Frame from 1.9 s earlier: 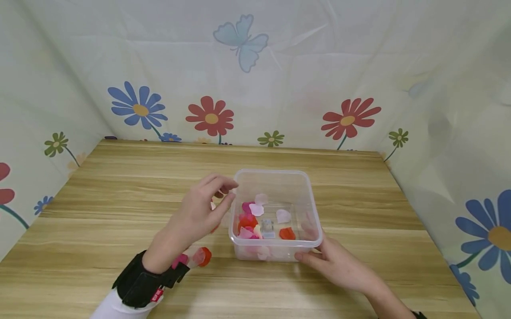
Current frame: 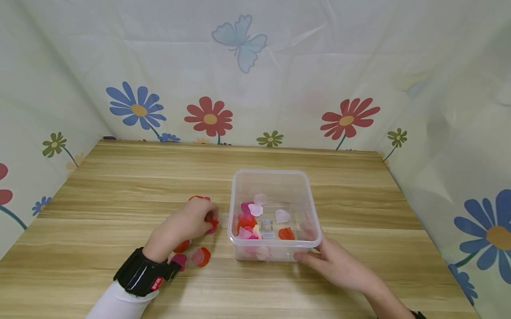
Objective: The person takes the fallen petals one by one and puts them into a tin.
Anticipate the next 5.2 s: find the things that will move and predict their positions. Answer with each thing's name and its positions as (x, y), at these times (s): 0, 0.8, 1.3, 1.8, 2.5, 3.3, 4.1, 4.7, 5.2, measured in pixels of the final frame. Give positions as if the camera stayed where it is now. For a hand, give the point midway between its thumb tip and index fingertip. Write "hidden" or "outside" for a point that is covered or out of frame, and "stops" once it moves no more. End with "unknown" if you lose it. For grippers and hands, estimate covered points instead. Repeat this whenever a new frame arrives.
red petal: (213, 226) (219, 201) (236, 204) (246, 220) stops
magenta petal: (179, 261) (179, 261) (179, 261) (179, 261) (179, 261) (179, 261) (179, 261) (187, 254) (194, 244)
left hand: (219, 222) (227, 202) (243, 206) (254, 209) (233, 203) (213, 239) (208, 246) (208, 238) (208, 228)

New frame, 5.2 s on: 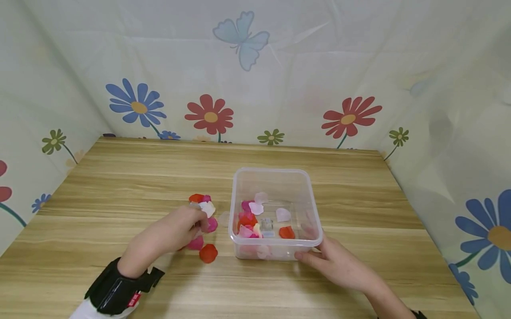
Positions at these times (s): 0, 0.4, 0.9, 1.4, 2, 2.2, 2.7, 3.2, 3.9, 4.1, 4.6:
pale pink petal: hidden hidden (216, 205) (238, 206) (246, 232) stops
red petal: (208, 253) (208, 253) (208, 253) (208, 253) (208, 253) (208, 253) (208, 253) (208, 253) (210, 253) (211, 253) (214, 242)
left hand: (208, 227) (213, 219) (227, 203) (246, 209) (257, 214) (253, 210) (228, 200) (223, 229) (219, 249) (220, 248) (223, 240)

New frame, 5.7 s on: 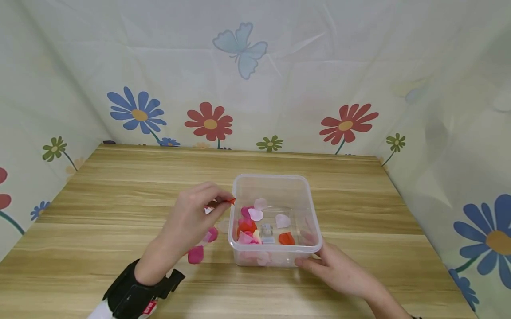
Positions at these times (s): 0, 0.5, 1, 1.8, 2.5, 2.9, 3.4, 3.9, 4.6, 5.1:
red petal: (232, 201) (251, 216) (247, 227) (247, 227) (247, 227) (247, 227) (247, 227) (247, 227) (247, 227) hidden
pale pink petal: hidden hidden hidden hidden hidden hidden (206, 207) (220, 197) (244, 205) (243, 232)
left hand: (238, 204) (257, 217) (248, 205) (221, 206) (218, 215) (213, 215) (218, 207) (231, 197) (252, 208) (256, 209)

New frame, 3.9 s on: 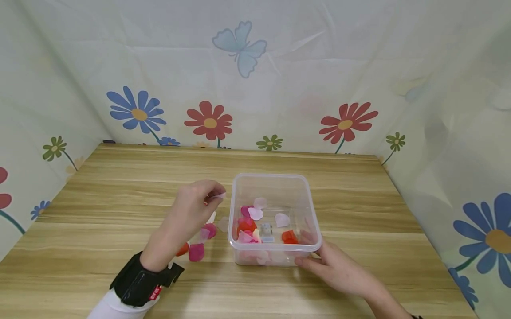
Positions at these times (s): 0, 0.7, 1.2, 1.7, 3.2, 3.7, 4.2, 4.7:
pale pink petal: (220, 196) (244, 204) (243, 231) stops
magenta petal: (196, 252) (196, 252) (196, 252) (196, 252) (200, 253) (202, 243) (209, 219) (228, 201)
left hand: (230, 196) (252, 207) (256, 208) (231, 197) (209, 249) (211, 240) (217, 219) (233, 202)

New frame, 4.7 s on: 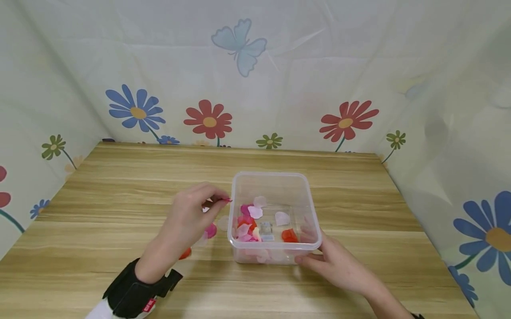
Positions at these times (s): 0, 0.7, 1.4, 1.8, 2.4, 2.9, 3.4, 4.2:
magenta petal: (228, 200) (247, 206) (243, 235) stops
pale pink petal: (201, 237) (201, 237) (201, 237) (201, 237) (202, 235) (202, 233) (205, 219) (231, 203)
left hand: (233, 201) (258, 210) (233, 195) (220, 205) (213, 232) (211, 231) (215, 220) (237, 204)

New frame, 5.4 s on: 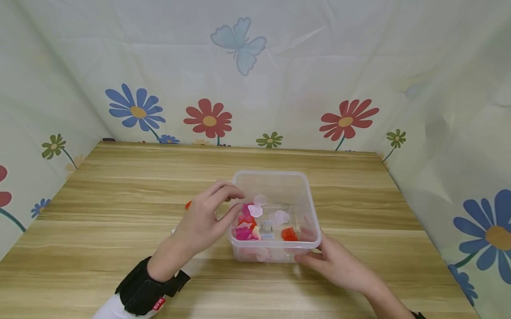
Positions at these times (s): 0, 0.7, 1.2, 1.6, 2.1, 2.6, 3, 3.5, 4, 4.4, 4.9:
magenta petal: (210, 231) (210, 231) (210, 231) (210, 229) (210, 229) (210, 227) (212, 219) (219, 197) (233, 196) (248, 210) (257, 231)
left hand: (249, 202) (226, 197) (223, 218) (221, 228) (219, 231) (217, 229) (220, 221) (228, 200) (240, 198) (253, 210) (242, 198)

